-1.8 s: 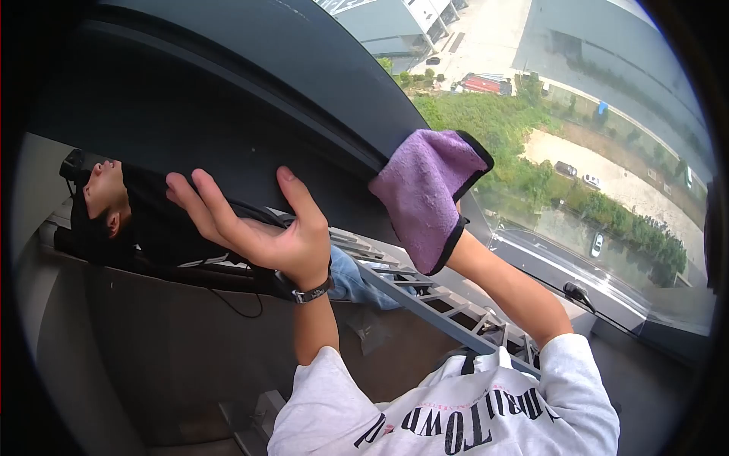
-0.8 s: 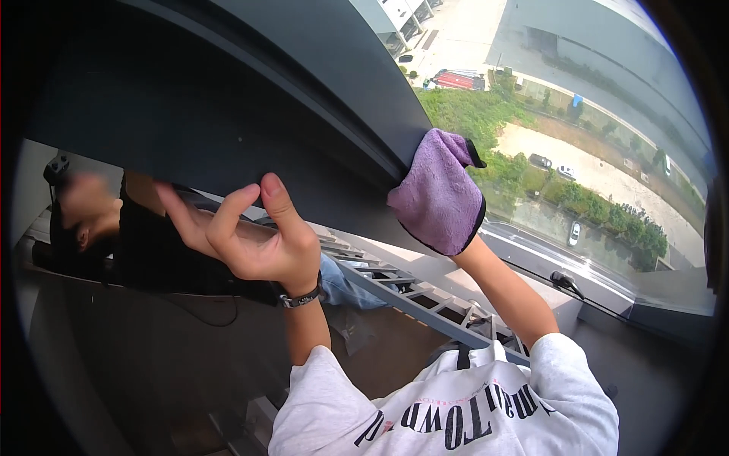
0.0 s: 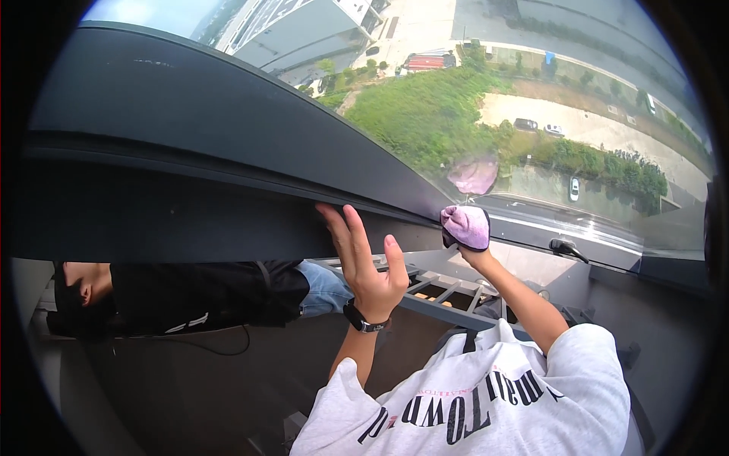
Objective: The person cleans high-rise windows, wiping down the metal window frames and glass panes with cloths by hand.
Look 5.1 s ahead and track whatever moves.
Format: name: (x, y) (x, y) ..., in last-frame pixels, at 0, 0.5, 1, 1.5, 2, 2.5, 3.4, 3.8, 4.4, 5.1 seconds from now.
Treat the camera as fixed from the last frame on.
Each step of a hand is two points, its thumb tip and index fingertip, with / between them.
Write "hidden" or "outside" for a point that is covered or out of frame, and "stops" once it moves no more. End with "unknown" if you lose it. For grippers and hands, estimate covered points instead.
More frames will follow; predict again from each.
purple and dark gray cleaning cloth: (465, 227) (467, 208) (463, 217) (501, 255) (456, 211) (452, 221) (460, 226) (463, 228) (393, 246) (375, 247)
left hand: (387, 238)/(347, 201) (393, 235)/(360, 196) (382, 240)/(354, 214) (460, 294)/(461, 286) (472, 304)/(469, 303) (469, 306)/(468, 305) (460, 309)/(461, 306) (459, 312)/(461, 306) (457, 311)/(458, 303) (457, 308)/(458, 300)
right hand: (448, 222)/(449, 218) (450, 212)/(449, 201) (456, 216)/(457, 224) (502, 240)/(495, 247) (452, 220)/(438, 212) (440, 237)/(434, 238) (450, 235)/(448, 230) (454, 236)/(456, 235) (387, 248)/(381, 245) (361, 258)/(348, 245)

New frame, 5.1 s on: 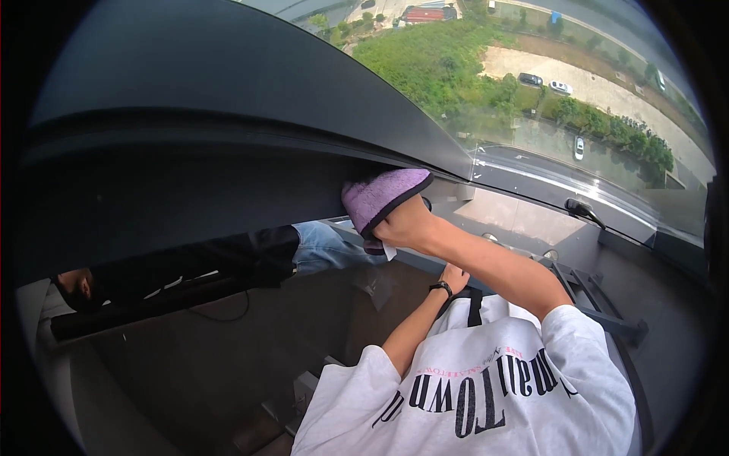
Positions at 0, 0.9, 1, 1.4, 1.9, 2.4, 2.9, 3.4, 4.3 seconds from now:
purple and dark gray cleaning cloth: (382, 198) (480, 211) (492, 209) (502, 230) (516, 241) (500, 248) (440, 206) (445, 199) (472, 199)
left hand: (468, 267)/(468, 258) (467, 272)/(468, 265) (469, 272)/(471, 265) (451, 220)/(438, 212) (447, 241)/(443, 229) (473, 268)/(468, 273) (479, 276)/(471, 277) (476, 272)/(470, 277) (478, 271)/(481, 267)
right hand: (364, 212)/(349, 197) (473, 204)/(471, 208) (486, 202)/(482, 208) (503, 214)/(499, 224) (519, 229)/(511, 232) (497, 243)/(493, 247) (430, 207)/(431, 204) (438, 206)/(438, 209) (463, 202)/(462, 208)

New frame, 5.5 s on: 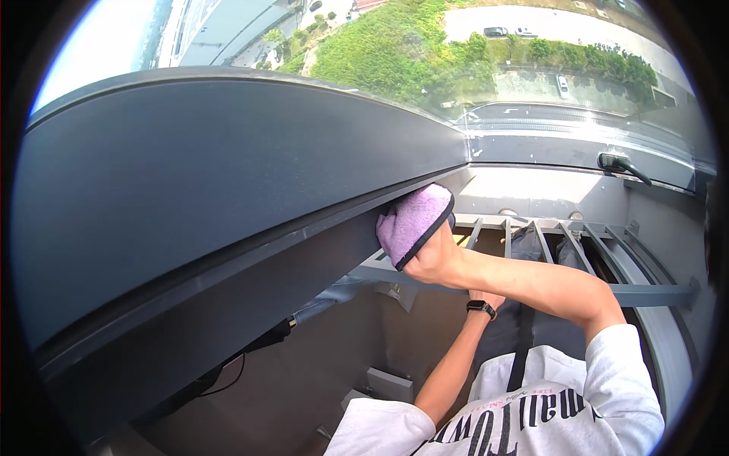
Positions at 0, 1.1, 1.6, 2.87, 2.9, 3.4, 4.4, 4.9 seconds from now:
purple and dark gray cleaning cloth: (412, 221) (460, 223) (541, 256) (509, 240) (504, 244) (507, 249) (261, 356) (272, 273)
left hand: (506, 275)/(501, 266) (501, 251)/(497, 245) (463, 243)/(502, 215) (522, 276)/(516, 242) (511, 273)/(505, 239) (442, 234)/(408, 194) (493, 268)/(480, 248) (488, 261)/(484, 248)
right hand: (392, 234)/(387, 226) (444, 236)/(446, 226) (591, 192)/(541, 200) (505, 243)/(491, 243) (499, 242)/(486, 237) (505, 246)/(491, 231) (272, 349)/(257, 358) (273, 345)/(277, 358)

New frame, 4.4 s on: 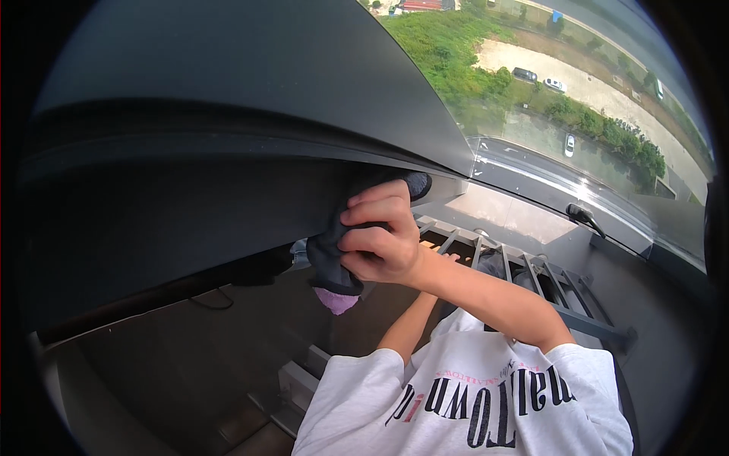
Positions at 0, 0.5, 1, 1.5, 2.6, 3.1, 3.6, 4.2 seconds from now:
purple and dark gray cleaning cloth: (338, 245) (388, 186) (257, 180) (389, 194) hidden hidden (696, 282) (590, 297)
left hand: (461, 266)/(454, 248) (457, 260)/(456, 250) (458, 266)/(458, 256) (446, 225)/(435, 207) (537, 174)/(544, 116) (538, 198)/(547, 172) (535, 244)/(536, 235) (535, 284)/(528, 284)
right hand: (341, 245)/(343, 242) (354, 236)/(366, 240) (247, 285)/(252, 294) (375, 244)/(378, 244) unknown

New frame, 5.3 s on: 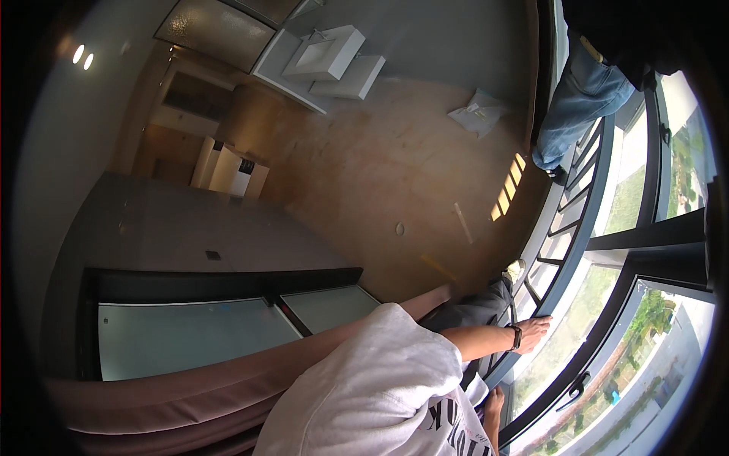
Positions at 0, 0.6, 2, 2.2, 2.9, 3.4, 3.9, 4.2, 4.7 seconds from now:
purple and dark gray cleaning cloth: hidden hidden hidden hidden (465, 409) (478, 386) (482, 389) (485, 388) hidden
left hand: (532, 347)/(533, 333) (535, 347)/(536, 337) (525, 350)/(526, 342) (525, 347)/(526, 338) (521, 342)/(521, 333) (508, 348)/(520, 332) (517, 336)/(518, 329) (546, 334)/(546, 329) unknown
right hand: (493, 390)/(489, 390) (494, 390)/(490, 388) (490, 391)/(485, 391) (488, 390)/(484, 393) (482, 388)/(478, 387) (479, 386)/(479, 385) (478, 387)/(478, 387) (477, 383)/(480, 383) (494, 372)/(494, 374)

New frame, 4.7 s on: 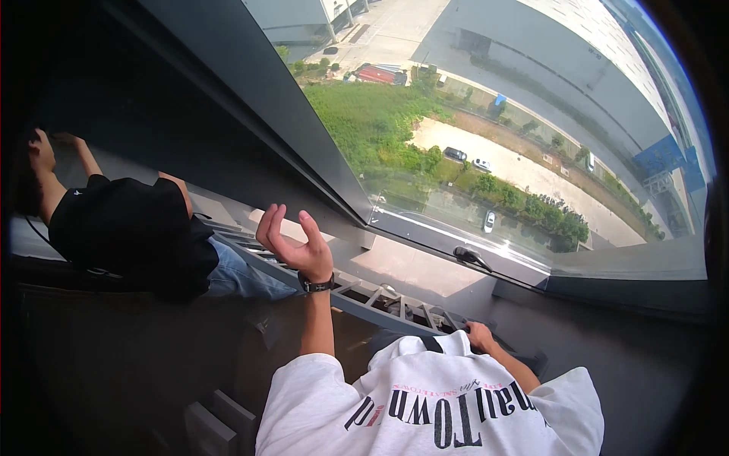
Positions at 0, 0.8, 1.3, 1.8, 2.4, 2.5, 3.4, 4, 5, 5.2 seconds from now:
purple and dark gray cleaning cloth: hidden hidden (460, 320) (706, 246) (687, 229) (643, 224) (627, 233) (667, 218) (635, 172) (622, 228)
left hand: (301, 214)/(281, 206) (171, 122)/(121, 130) (166, 120)/(123, 128) (161, 130)/(124, 134) (149, 134)/(118, 139) (149, 132)/(118, 137) (151, 133)/(128, 136) (146, 134)/(116, 137) (167, 131)/(130, 131) (155, 143)/(121, 143)

